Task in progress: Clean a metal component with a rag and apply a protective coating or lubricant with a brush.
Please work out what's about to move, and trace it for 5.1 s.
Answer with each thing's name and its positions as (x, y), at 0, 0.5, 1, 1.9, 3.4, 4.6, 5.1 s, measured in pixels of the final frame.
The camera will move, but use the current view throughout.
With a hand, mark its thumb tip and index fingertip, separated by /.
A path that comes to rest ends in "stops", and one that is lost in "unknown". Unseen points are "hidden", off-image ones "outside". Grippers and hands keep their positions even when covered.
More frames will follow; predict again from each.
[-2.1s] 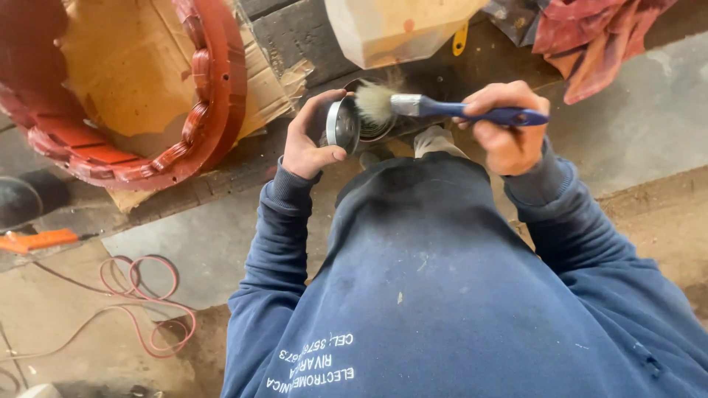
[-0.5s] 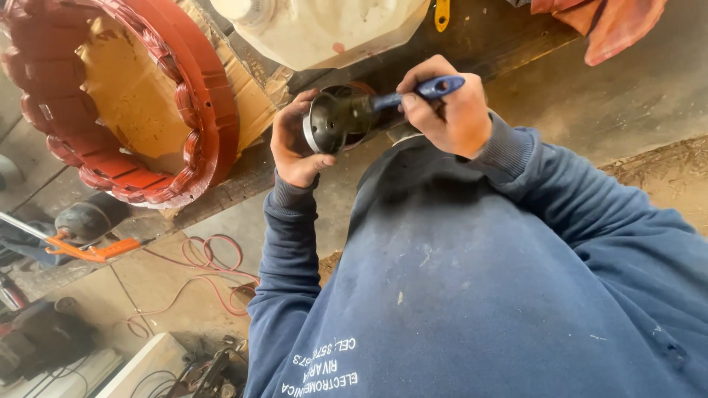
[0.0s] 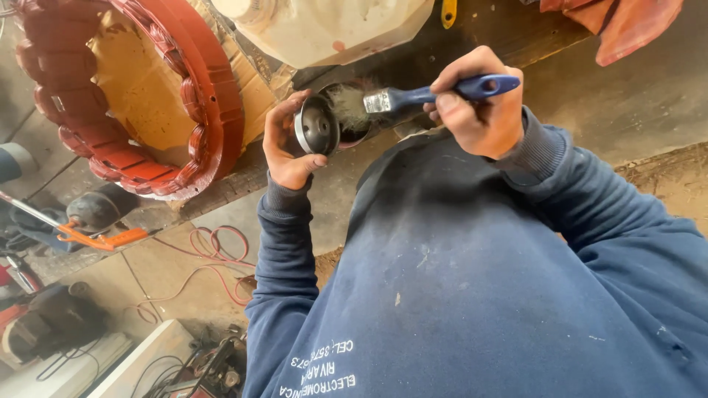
round silver metal cap: (316, 126) (322, 134) (292, 135) (311, 123) (305, 112) (300, 110) (320, 123)
blue-handled paintbrush: (420, 96) (386, 104) (347, 105) (380, 103) (379, 126) (352, 146) (375, 110)
left hand: (325, 162)/(297, 99) (333, 161)/(326, 107) (294, 153)/(269, 103) (310, 150)/(297, 88) (278, 131)/(292, 75) (296, 125)/(287, 78) (331, 148)/(313, 91)
right hand: (443, 88)/(443, 81) (401, 101)/(396, 90) (346, 121)/(344, 112) (398, 103)/(407, 90) (399, 131)/(399, 123) (358, 160)/(361, 153) (383, 115)/(387, 105)

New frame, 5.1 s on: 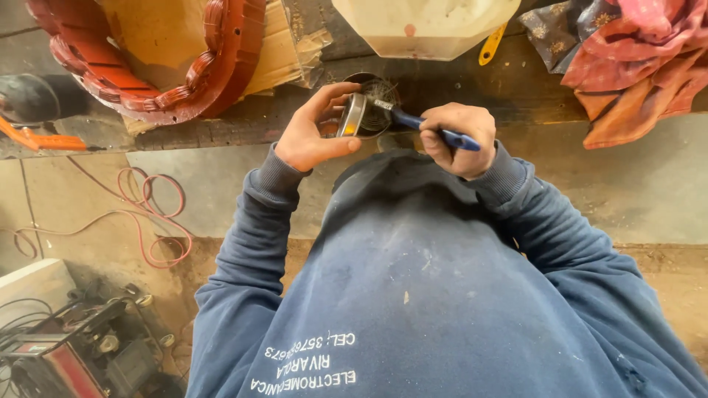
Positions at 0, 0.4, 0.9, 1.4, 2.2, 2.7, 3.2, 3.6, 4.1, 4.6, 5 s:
round silver metal cap: (353, 117) (342, 129) (333, 123) (349, 126) (348, 123) (345, 120) (350, 116) (334, 113) (338, 117) (340, 114) (338, 110)
blue-handled paintbrush: (416, 123) (380, 112) (437, 92) (399, 132) (383, 126) (405, 105) (380, 135) (442, 108) (448, 108) (463, 72) (455, 89)
left hand: (356, 144)/(355, 85) (356, 158)/(340, 91) (351, 154)/(328, 84) (361, 149)/(353, 79) (361, 146)/(354, 83) (362, 145)/(349, 80) (357, 141)/(349, 85) (355, 140)/(328, 87) (357, 145)/(331, 88) (358, 143)/(326, 77) (354, 140)/(329, 78)
right hand: (421, 130)/(429, 123) (371, 117)/(370, 102) (457, 79)/(462, 79) (410, 127)/(412, 127) (392, 110)/(396, 107) (412, 96)/(418, 96) (391, 134)/(393, 129) (484, 89)/(480, 89) (513, 81)/(499, 81) (506, 49)/(496, 54) (518, 48)/(504, 62)

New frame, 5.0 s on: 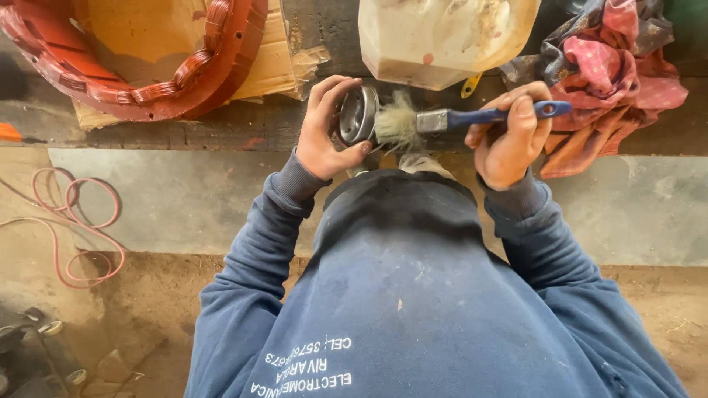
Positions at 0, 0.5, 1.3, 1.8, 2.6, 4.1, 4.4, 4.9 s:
round silver metal cap: (357, 115) (357, 116) (372, 124) (373, 126) (361, 114) (354, 136) (374, 130) (353, 91)
blue-handled paintbrush: (469, 117) (456, 97) (464, 124) (462, 132) (453, 121) (484, 138) (486, 136) (460, 153)
left hand: (367, 147)/(356, 82) (343, 128)/(347, 90) (353, 138)/(364, 116) (347, 136)/(359, 122) (345, 125)/(342, 111) (345, 147)/(338, 146) (351, 139)/(358, 138) (343, 114)/(332, 105)
right hand: (532, 94)/(514, 103) (510, 90)/(497, 94) (519, 109)/(507, 113) (499, 121)/(493, 124) (502, 110)/(484, 115) (514, 138)/(518, 138) (512, 139)/(513, 142) (480, 168)/(496, 152)

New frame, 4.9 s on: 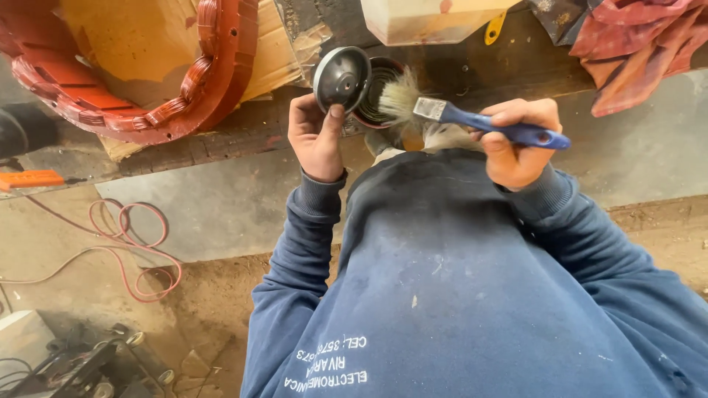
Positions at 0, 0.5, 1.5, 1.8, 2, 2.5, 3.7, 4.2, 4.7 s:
round silver metal cap: (342, 81) (354, 82) (346, 79) (360, 88) (342, 74) (350, 77) (358, 81) (342, 86) (340, 107)
blue-handled paintbrush: (469, 118) (431, 105) (443, 93) (434, 93) (431, 115) (429, 104) (430, 128) (475, 102) (430, 94)
left hand: (337, 107)/(325, 101) (357, 117)/(338, 108) (355, 118)/(333, 106) (365, 124)/(344, 110) (363, 114)/(340, 105) (359, 114)/(340, 105) (365, 114)/(346, 108) (347, 121)/(324, 117) (337, 156)/(313, 115)
right hand: (494, 130)/(511, 107) (436, 116)/(450, 102) (451, 98)/(463, 85) (431, 99)/(450, 85) (422, 128)/(444, 118) (428, 125)/(446, 109) (428, 141)/(450, 130) (466, 118)/(494, 107) (433, 99)/(446, 89)

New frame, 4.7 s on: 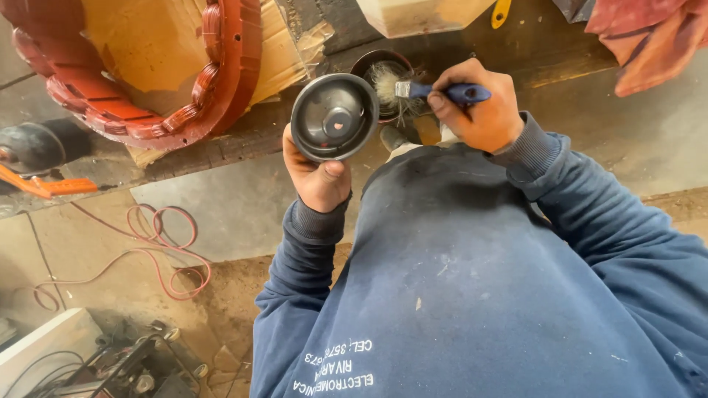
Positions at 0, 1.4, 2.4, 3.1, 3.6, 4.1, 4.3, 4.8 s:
round silver metal cap: (335, 117) (362, 81) (361, 88) (336, 94) (333, 92) (383, 89) (364, 89) (368, 89)
blue-handled paintbrush: (429, 91) (448, 85) (439, 98) (402, 77) (399, 69) (452, 79) (475, 62) (442, 79)
left hand: (336, 167)/(311, 127) (368, 116)/(348, 109) (362, 116)/(347, 115) (335, 129)/(316, 126) (328, 123)/(316, 125) (387, 122)/(368, 118) (372, 119)/(354, 118) (371, 117)/(355, 119)
right hand: (434, 96)/(446, 84) (453, 87)/(476, 72) (434, 120)/(453, 108) (387, 86)/(398, 73) (384, 80)/(397, 65) (462, 68)/(471, 63) (490, 56)/(499, 55) (448, 68)/(465, 67)

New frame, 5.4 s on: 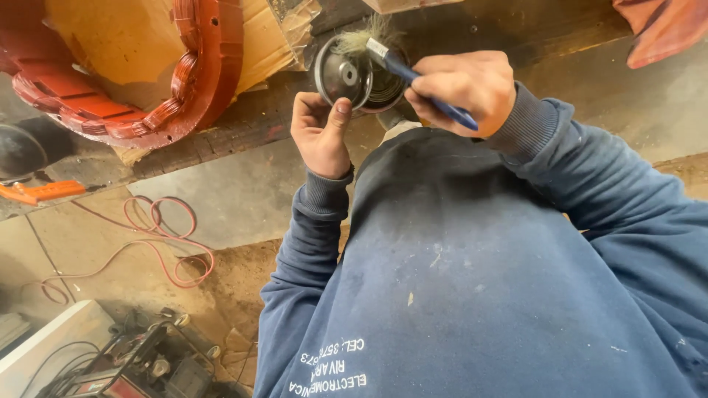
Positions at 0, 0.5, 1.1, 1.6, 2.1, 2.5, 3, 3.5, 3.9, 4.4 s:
round silver metal cap: (343, 73) (336, 77) (340, 81) (315, 80) (308, 78) (309, 85) (332, 78) (351, 61) (348, 60) (349, 89)
blue-handled paintbrush: (407, 75) (456, 40) (544, 29) (428, 54) (386, 84) (382, 76) (452, 53) (413, 105) (408, 111) (485, 66)
left hand: (344, 102)/(333, 105) (331, 107)/(321, 109) (349, 113)/(330, 105) (289, 114)/(300, 94) (273, 109)/(290, 83) (286, 109)/(293, 91) (327, 103)/(322, 86) (336, 89)/(334, 73) (334, 89)/(330, 68) (339, 122)/(346, 104)
right hand: (411, 83)/(426, 69) (483, 28)/(493, 20) outside (443, 52)/(457, 27) (379, 94)/(380, 79) (377, 84)/(377, 71) (487, 47)/(494, 29) (430, 108)/(438, 94) (418, 118)/(428, 103) (522, 43)/(532, 31)

